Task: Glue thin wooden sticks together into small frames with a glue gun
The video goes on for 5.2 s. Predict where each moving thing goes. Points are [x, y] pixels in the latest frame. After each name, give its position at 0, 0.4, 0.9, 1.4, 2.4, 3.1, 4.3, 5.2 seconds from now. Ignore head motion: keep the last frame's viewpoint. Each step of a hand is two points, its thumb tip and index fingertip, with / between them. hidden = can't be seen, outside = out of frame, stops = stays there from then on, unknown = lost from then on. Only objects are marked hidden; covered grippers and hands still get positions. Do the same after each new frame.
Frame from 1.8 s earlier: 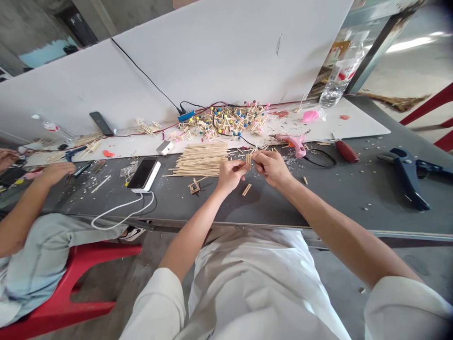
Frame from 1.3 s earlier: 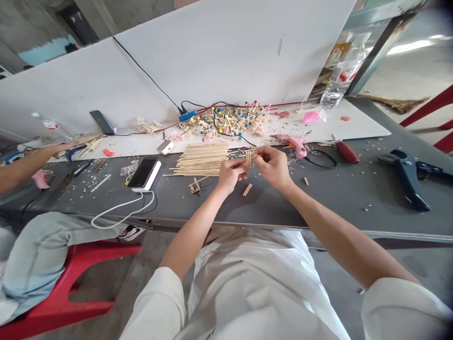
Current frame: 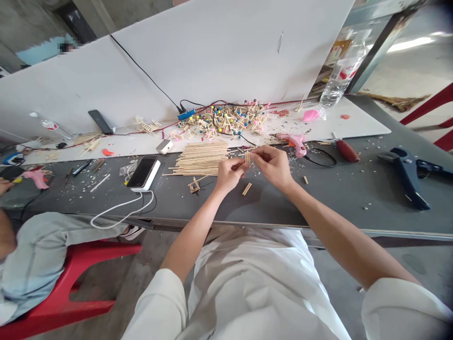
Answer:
small glued wooden stick panel: [248, 159] [247, 159] [247, 158] [245, 159] [232, 152] [228, 152] [239, 154] [244, 155]
left hand: [254, 162]/[247, 170] [254, 165]/[248, 170] [252, 162]/[248, 168] [253, 163]/[241, 173] [237, 150]/[237, 160] [232, 147]/[232, 158] [243, 154]/[241, 164] [249, 158]/[244, 168]
right hand: [251, 155]/[251, 158] [252, 157]/[252, 160] [251, 157]/[251, 159] [250, 158]/[249, 161] [248, 161]/[246, 163] [248, 165]/[246, 166] [248, 157]/[245, 159] [250, 161]/[250, 164]

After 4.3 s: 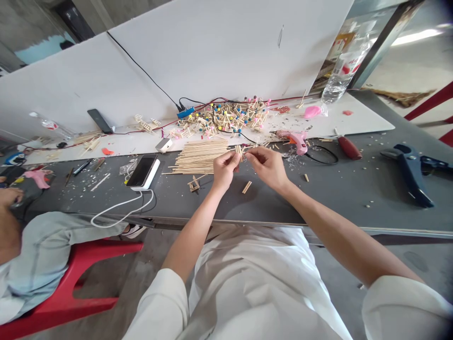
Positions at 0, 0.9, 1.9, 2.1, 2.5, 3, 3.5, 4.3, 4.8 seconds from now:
small glued wooden stick panel: [239, 152] [244, 153] [232, 152] [228, 152] [229, 152] [240, 155] [244, 156] [243, 154] [241, 152]
left hand: [242, 152]/[241, 162] [248, 156]/[244, 166] [233, 146]/[233, 159] [228, 146]/[229, 158] [230, 148]/[230, 161] [242, 153]/[241, 164] [246, 157]/[244, 167] [246, 155]/[244, 162] [246, 155]/[242, 158]
right hand: [247, 155]/[245, 158] [250, 159]/[250, 162] [256, 148]/[256, 150] [265, 140]/[265, 148] [265, 139]/[267, 146] [263, 141]/[261, 144] [245, 158]/[249, 159] [293, 146]/[306, 143] [299, 140]/[306, 140]

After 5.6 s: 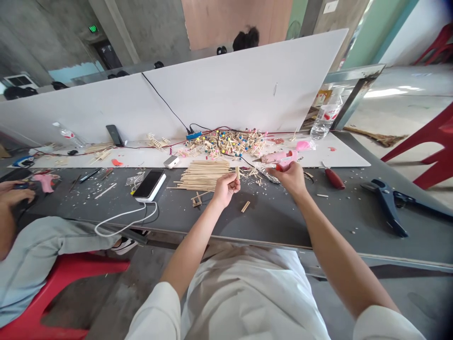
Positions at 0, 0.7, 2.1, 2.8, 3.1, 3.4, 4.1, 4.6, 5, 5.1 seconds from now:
pink glue gun: [281, 159] [266, 169] [267, 168] [268, 166] [268, 166] [270, 166] [272, 163] [273, 163] [268, 167] [268, 168]
right hand: [268, 170]/[283, 174] [266, 179]/[277, 182] stops

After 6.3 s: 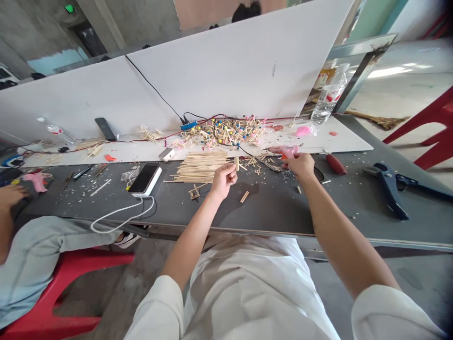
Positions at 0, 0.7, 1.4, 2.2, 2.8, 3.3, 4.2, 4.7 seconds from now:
narrow glued wooden stick piece: [244, 196] [241, 196] [251, 165] [247, 167] stops
left hand: [238, 165]/[232, 171] [230, 159]/[225, 169] [241, 164]/[236, 173] [245, 167]/[241, 173] stops
right hand: [283, 160]/[286, 160] [242, 196]/[243, 197] [248, 165]/[253, 170] [246, 166]/[250, 170] stops

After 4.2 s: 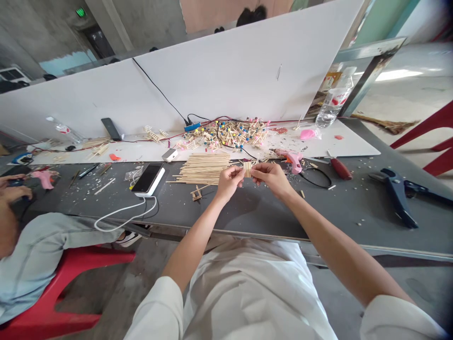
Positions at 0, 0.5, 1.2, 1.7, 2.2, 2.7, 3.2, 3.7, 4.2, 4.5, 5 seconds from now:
small glued wooden stick panel: [246, 170] [246, 170] [247, 171] [248, 172] [248, 172] [248, 172] [248, 171] [249, 178] [248, 185] stops
narrow glued wooden stick piece: [250, 170] [250, 170] [250, 171] [251, 172] [251, 172] [251, 172] [251, 171] [251, 177] [250, 184] stops
left hand: [248, 170]/[244, 176] [248, 170]/[245, 177] [248, 171]/[244, 178] [249, 172]/[245, 177] [249, 172]/[245, 178] [249, 172]/[245, 178] [248, 172]/[245, 177] [247, 181]/[246, 185] [242, 183]/[243, 184] [244, 188]/[245, 188] [243, 187]/[245, 189]
right hand: [249, 171]/[251, 174] [248, 171]/[251, 175] [248, 172]/[251, 176] [249, 170]/[252, 173] [249, 170]/[252, 174] [249, 170]/[252, 175] [250, 170]/[252, 173] [256, 169]/[258, 167] [258, 181]/[255, 181] [257, 185]/[252, 186] [256, 185]/[251, 188]

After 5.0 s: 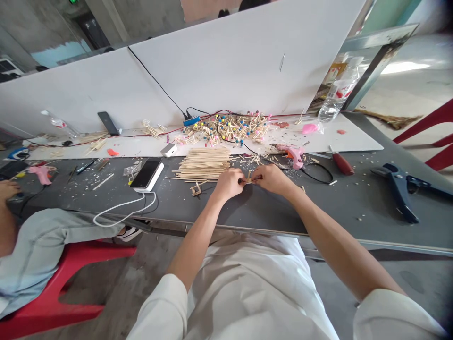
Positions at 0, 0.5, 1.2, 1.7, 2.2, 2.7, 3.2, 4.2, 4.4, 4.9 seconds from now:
small glued wooden stick panel: [247, 181] [247, 181] [248, 181] [249, 181] [250, 181] [252, 185] stops
narrow glued wooden stick piece: [248, 180] [248, 180] [249, 180] [251, 180] [252, 180] [253, 184] stops
left hand: [243, 182]/[245, 184] [242, 182]/[246, 184] [244, 183]/[248, 174] [245, 183]/[251, 172] [244, 183]/[251, 174] [248, 186]/[254, 178] [251, 190]/[256, 183] stops
right hand: [256, 180]/[251, 183] [258, 180]/[252, 184] [255, 180]/[251, 178] [255, 182]/[250, 179] [259, 176]/[253, 175] [265, 170]/[258, 170] [259, 171]/[254, 171] [266, 172]/[261, 172] [264, 176]/[260, 175] [267, 168]/[261, 167]

